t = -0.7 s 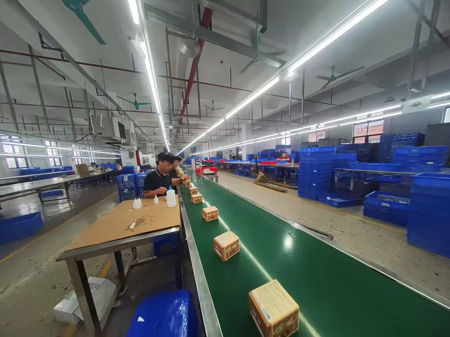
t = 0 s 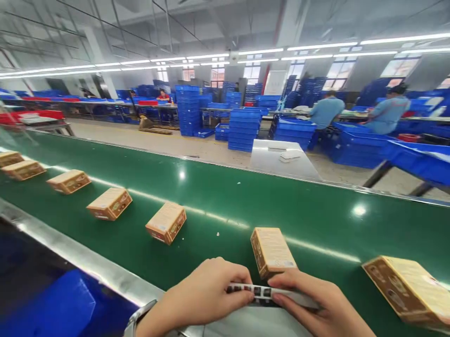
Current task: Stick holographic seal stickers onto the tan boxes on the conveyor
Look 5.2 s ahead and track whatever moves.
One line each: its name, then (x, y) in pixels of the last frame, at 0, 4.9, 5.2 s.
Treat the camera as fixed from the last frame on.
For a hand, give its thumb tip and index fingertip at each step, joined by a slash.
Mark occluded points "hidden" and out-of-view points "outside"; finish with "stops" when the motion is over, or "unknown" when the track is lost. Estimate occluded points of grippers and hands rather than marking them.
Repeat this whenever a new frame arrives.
nearly empty white sticker backing sheet: (264, 314) hidden (290, 289)
left hand: (247, 295)/(248, 302) (306, 310)/(304, 303) (298, 289)/(296, 285)

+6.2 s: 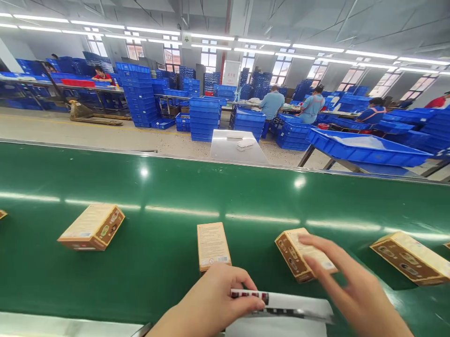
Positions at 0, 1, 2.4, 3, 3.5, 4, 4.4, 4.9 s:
nearly empty white sticker backing sheet: (278, 316) (25, 256) outside outside outside outside outside outside
small holographic seal sticker: hidden (79, 215) (12, 209) (12, 209) (12, 209) (12, 209) hidden hidden
left hand: (265, 310)/(260, 311) (27, 260)/(26, 259) outside outside outside outside outside outside
right hand: (304, 257)/(297, 242) (83, 214)/(96, 215) outside outside (4, 202)/(19, 206) (20, 203)/(38, 205) outside/(8, 201) outside

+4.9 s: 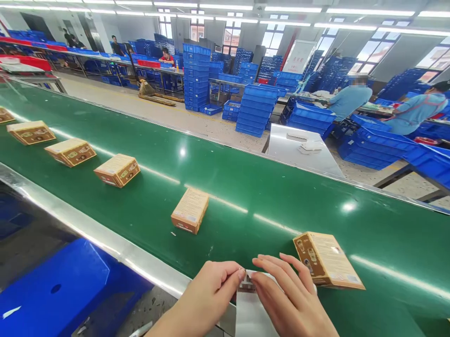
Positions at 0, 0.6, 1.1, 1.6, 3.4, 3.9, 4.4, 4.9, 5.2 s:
nearly empty white sticker backing sheet: (255, 312) (187, 292) (179, 283) (206, 300) hidden hidden hidden hidden hidden
small holographic seal sticker: (250, 278) (220, 192) (222, 213) (243, 214) hidden hidden hidden hidden hidden
left hand: (248, 270)/(239, 297) (191, 251)/(190, 268) (203, 261)/(198, 279) (228, 272)/(218, 290) unknown
right hand: (267, 282)/(253, 283) (219, 202)/(222, 196) (223, 208)/(224, 214) (244, 209)/(249, 209) unknown

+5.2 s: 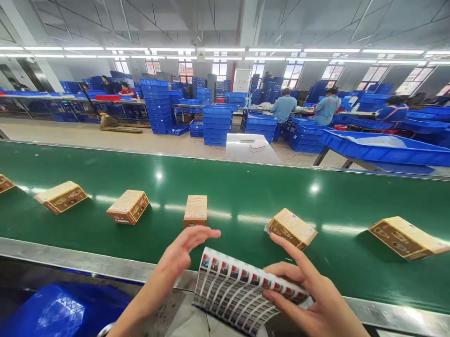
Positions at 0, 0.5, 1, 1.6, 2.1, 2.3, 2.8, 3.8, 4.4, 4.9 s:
full sheet of holographic stickers: (243, 295) (202, 275) (193, 262) (213, 244) (228, 243) (233, 244) (206, 249) (182, 242) (197, 244) (190, 247)
small holographic seal sticker: (267, 228) (195, 214) (195, 207) (221, 198) (233, 197) (238, 198) (229, 188) stops
small holographic seal sticker: hidden hidden hidden hidden hidden hidden (196, 206) (199, 193) (213, 198) (204, 192)
left hand: (209, 258)/(216, 236) (205, 266)/(203, 275) (197, 244)/(198, 257) (214, 236)/(215, 243) (229, 238)/(232, 243) (235, 239)/(237, 244) (211, 234)/(213, 248) (191, 233)/(194, 235) (208, 234)/(210, 236) (194, 230)/(195, 244)
right hand: (270, 284)/(268, 239) (213, 259)/(217, 230) (209, 239)/(213, 223) (230, 199)/(231, 203) (240, 201)/(243, 207) (244, 200)/(254, 202) (215, 234)/(211, 233) (210, 199)/(212, 203) (222, 203)/(231, 204) (201, 235)/(200, 237)

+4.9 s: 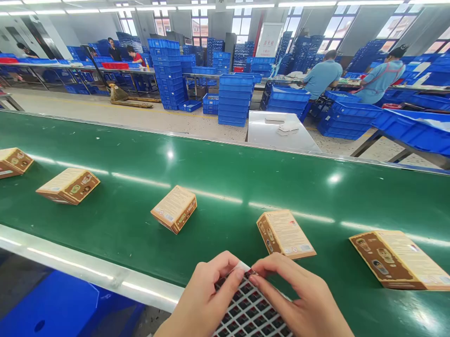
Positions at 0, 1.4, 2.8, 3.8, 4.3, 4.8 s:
full sheet of holographic stickers: (247, 309) (183, 299) (234, 239) (234, 239) (234, 236) (236, 234)
small holographic seal sticker: (250, 273) (206, 210) hidden (373, 209) stops
left hand: (245, 268)/(245, 288) (188, 250)/(188, 267) (244, 208)/(234, 220) (244, 208)/(244, 219) (238, 201)/(237, 212) (231, 193)/(232, 203)
right hand: (257, 278)/(255, 280) (208, 206)/(211, 210) (255, 232)/(251, 227) (248, 217)/(248, 225) (253, 216)/(253, 225) (259, 211)/(258, 226)

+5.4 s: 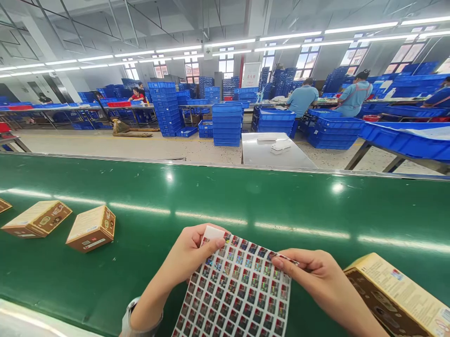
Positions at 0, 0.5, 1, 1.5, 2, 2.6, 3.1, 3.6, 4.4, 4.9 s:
full sheet of holographic stickers: (236, 290) (246, 311) (200, 318) outside outside outside outside outside outside outside
small holographic seal sticker: hidden (252, 264) (280, 242) (266, 255) (287, 258) (326, 276) (326, 276) (326, 276) hidden hidden
small holographic seal sticker: hidden hidden hidden hidden hidden hidden outside (189, 245) (208, 246) hidden
left hand: (226, 238)/(227, 243) (250, 258)/(240, 280) (230, 275)/(221, 299) (244, 322)/(224, 332) (273, 323)/(255, 335) (279, 307)/outside outside (164, 297)/(175, 309) (198, 307)/(197, 335) (199, 275)/(211, 287)
right hand: (274, 257)/(265, 271) (263, 264)/(256, 262) (282, 248)/(275, 247) (267, 249)/(270, 262) (287, 254)/(292, 265) (323, 267)/(317, 253) outside (189, 243)/(191, 244) (205, 244)/(215, 245) (272, 230)/(260, 226)

